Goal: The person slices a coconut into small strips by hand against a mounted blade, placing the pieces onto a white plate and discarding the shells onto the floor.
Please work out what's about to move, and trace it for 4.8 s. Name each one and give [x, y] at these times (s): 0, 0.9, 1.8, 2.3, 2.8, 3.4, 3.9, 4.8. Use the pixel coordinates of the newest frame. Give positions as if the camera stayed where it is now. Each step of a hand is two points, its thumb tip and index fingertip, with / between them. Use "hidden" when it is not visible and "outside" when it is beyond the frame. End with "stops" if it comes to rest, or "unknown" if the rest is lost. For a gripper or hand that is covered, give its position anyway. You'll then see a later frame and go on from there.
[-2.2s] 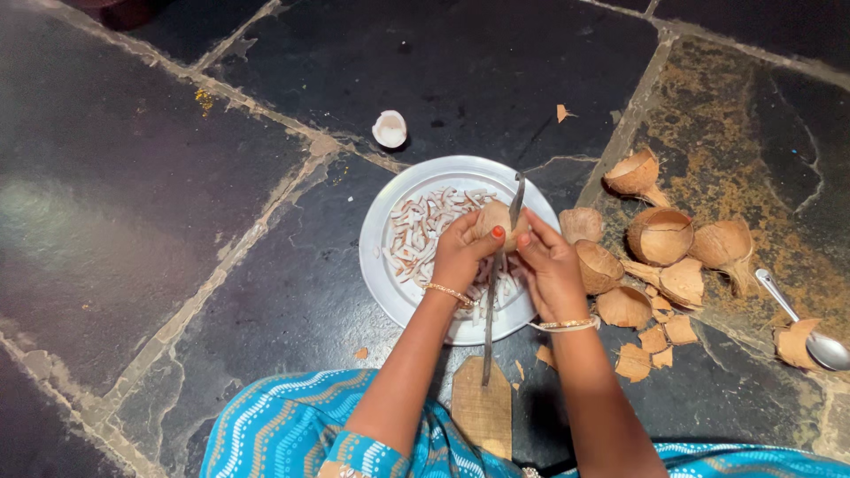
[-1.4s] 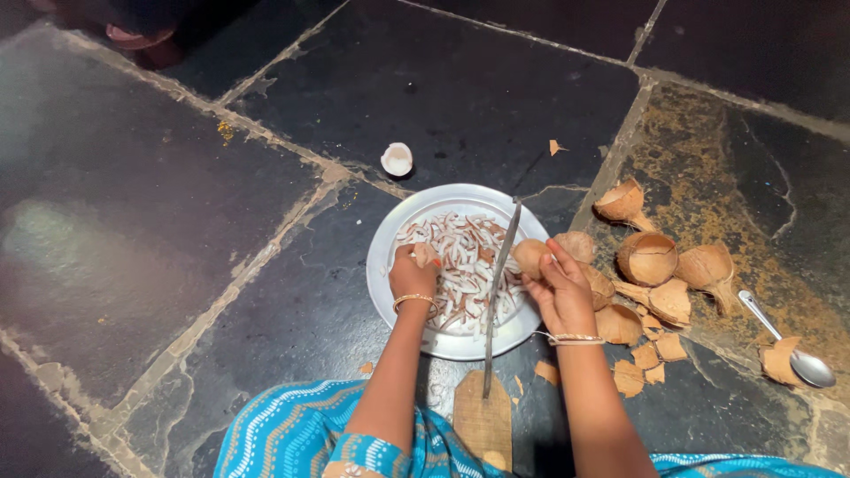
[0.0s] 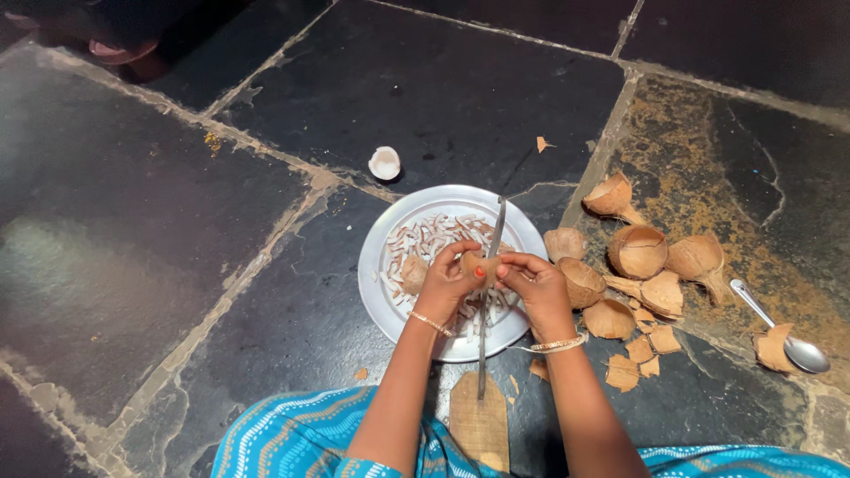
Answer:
coconut piece: [481, 266] [487, 270] [486, 267] [489, 262] [477, 284] [485, 265] [487, 260] [469, 291]
left hand: [482, 273]/[475, 246] [482, 269]/[486, 265] [484, 266]/[487, 262] [487, 260]/[491, 257] [477, 281]/[475, 278] [487, 267]/[488, 260] [488, 261]/[489, 258] [472, 286]/[475, 283]
right hand: [501, 270]/[501, 259] [493, 270]/[498, 268] [498, 274]/[500, 263] [498, 267]/[501, 259] [498, 279]/[498, 275] [494, 271]/[495, 259] [492, 268]/[496, 262] [497, 288]/[494, 295]

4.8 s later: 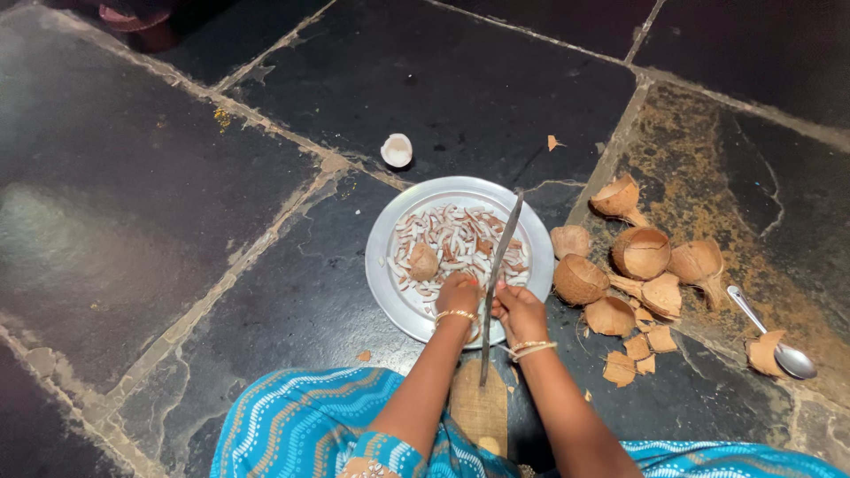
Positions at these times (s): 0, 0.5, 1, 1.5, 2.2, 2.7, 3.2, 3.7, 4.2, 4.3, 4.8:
coconut piece: [474, 285] [495, 266] [499, 261] [510, 274] [490, 267] [493, 260] [487, 271] [497, 275] [498, 255] [493, 259] [486, 278]
left hand: [478, 281]/[480, 278] [489, 271]/[484, 234] [493, 268]/[488, 254] [463, 266]/[451, 261] [496, 270]/[496, 260] [495, 264]/[494, 256] [490, 267]/[486, 266] [493, 272]/[496, 269] [498, 257]/[499, 251] [498, 263]/[498, 257] [486, 277]/[483, 278]
right hand: [501, 284]/[498, 291] [502, 280]/[501, 260] [507, 269]/[511, 248] [521, 264]/[513, 260] [506, 275]/[503, 268] [503, 268]/[507, 260] [499, 272]/[501, 268] [511, 280]/[507, 268] [506, 264]/[508, 256] [505, 266]/[507, 259] [497, 283]/[499, 277]

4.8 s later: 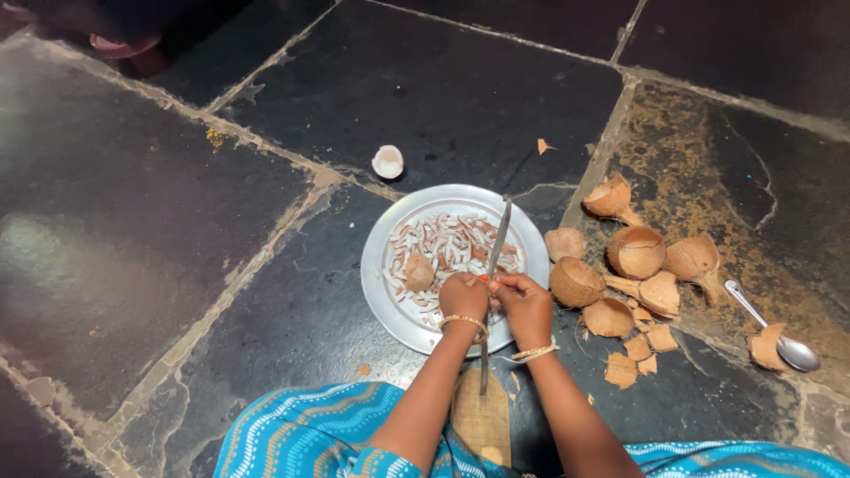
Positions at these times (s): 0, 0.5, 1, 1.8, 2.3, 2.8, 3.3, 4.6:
left hand: [482, 280]/[479, 280] [479, 279]/[480, 274] [493, 269]/[488, 259] [482, 274]/[482, 276] [491, 270]/[491, 262] [491, 264]/[488, 260] [481, 281]/[477, 280] [483, 271]/[486, 275]
right hand: [493, 285]/[495, 279] [510, 276]/[508, 264] [500, 275]/[502, 261] [493, 276]/[497, 272] [496, 273]/[499, 263] [497, 267]/[500, 264] [499, 274]/[505, 264] [493, 268]/[498, 263]

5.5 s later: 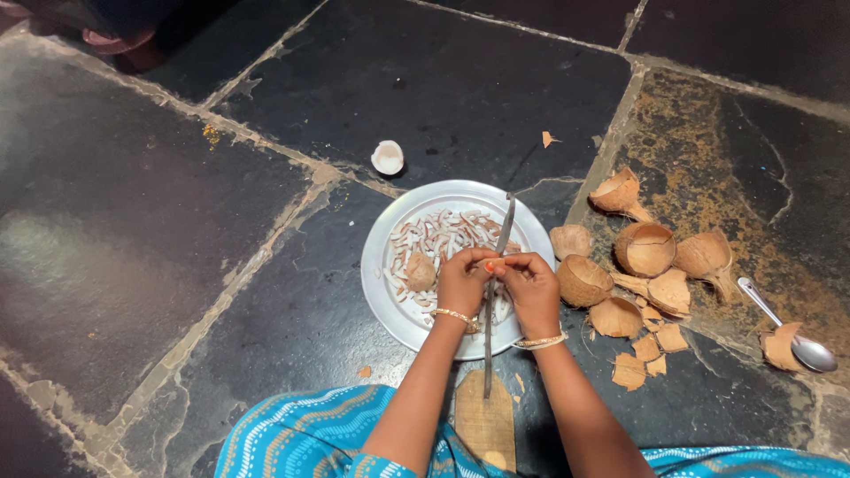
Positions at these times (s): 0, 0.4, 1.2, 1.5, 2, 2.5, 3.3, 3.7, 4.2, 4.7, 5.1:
left hand: [495, 266]/[495, 256] [486, 267]/[491, 267] [492, 271]/[492, 261] [492, 267]/[491, 262] [484, 275]/[486, 279] [491, 268]/[491, 260] [493, 264]/[493, 258] [485, 272]/[485, 274] [492, 269]/[493, 260] [497, 267]/[495, 259] [488, 271]/[490, 265]

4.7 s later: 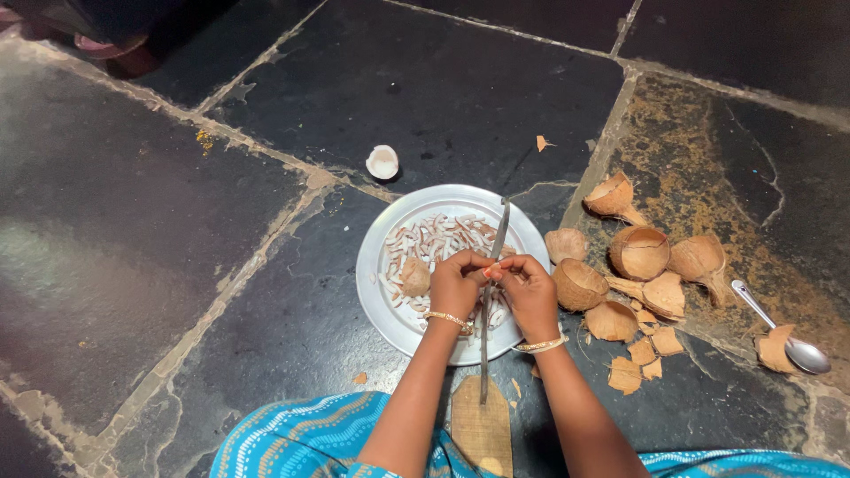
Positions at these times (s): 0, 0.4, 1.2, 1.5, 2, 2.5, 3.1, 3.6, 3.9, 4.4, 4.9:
left hand: [494, 271]/[492, 263] [486, 274]/[487, 269] [489, 272]/[489, 263] [490, 272]/[489, 263] [483, 275]/[486, 270] [479, 278]/[482, 280] [490, 276]/[488, 271] [488, 272]/[490, 269] [486, 276]/[488, 270] [490, 265]/[492, 263] [476, 281]/[478, 281]

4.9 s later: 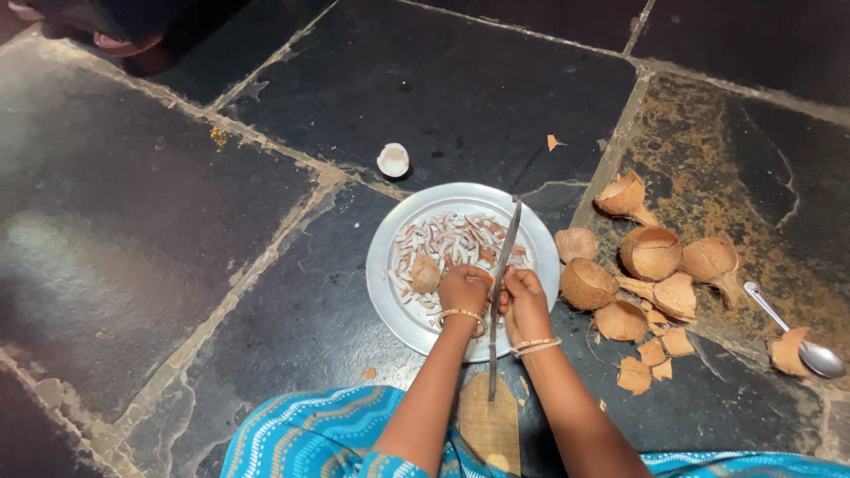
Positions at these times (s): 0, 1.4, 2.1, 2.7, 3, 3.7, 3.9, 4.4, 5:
left hand: [483, 280]/[485, 280] [491, 276]/[495, 271] [493, 269]/[491, 260] [495, 273]/[494, 266] [495, 271]/[493, 263] [493, 275]/[492, 269] [496, 277]/[493, 260] [497, 273]/[499, 268] [487, 277]/[486, 278]
right hand: [511, 268]/[506, 275] [507, 294]/[505, 279] [502, 270]/[509, 270] stops

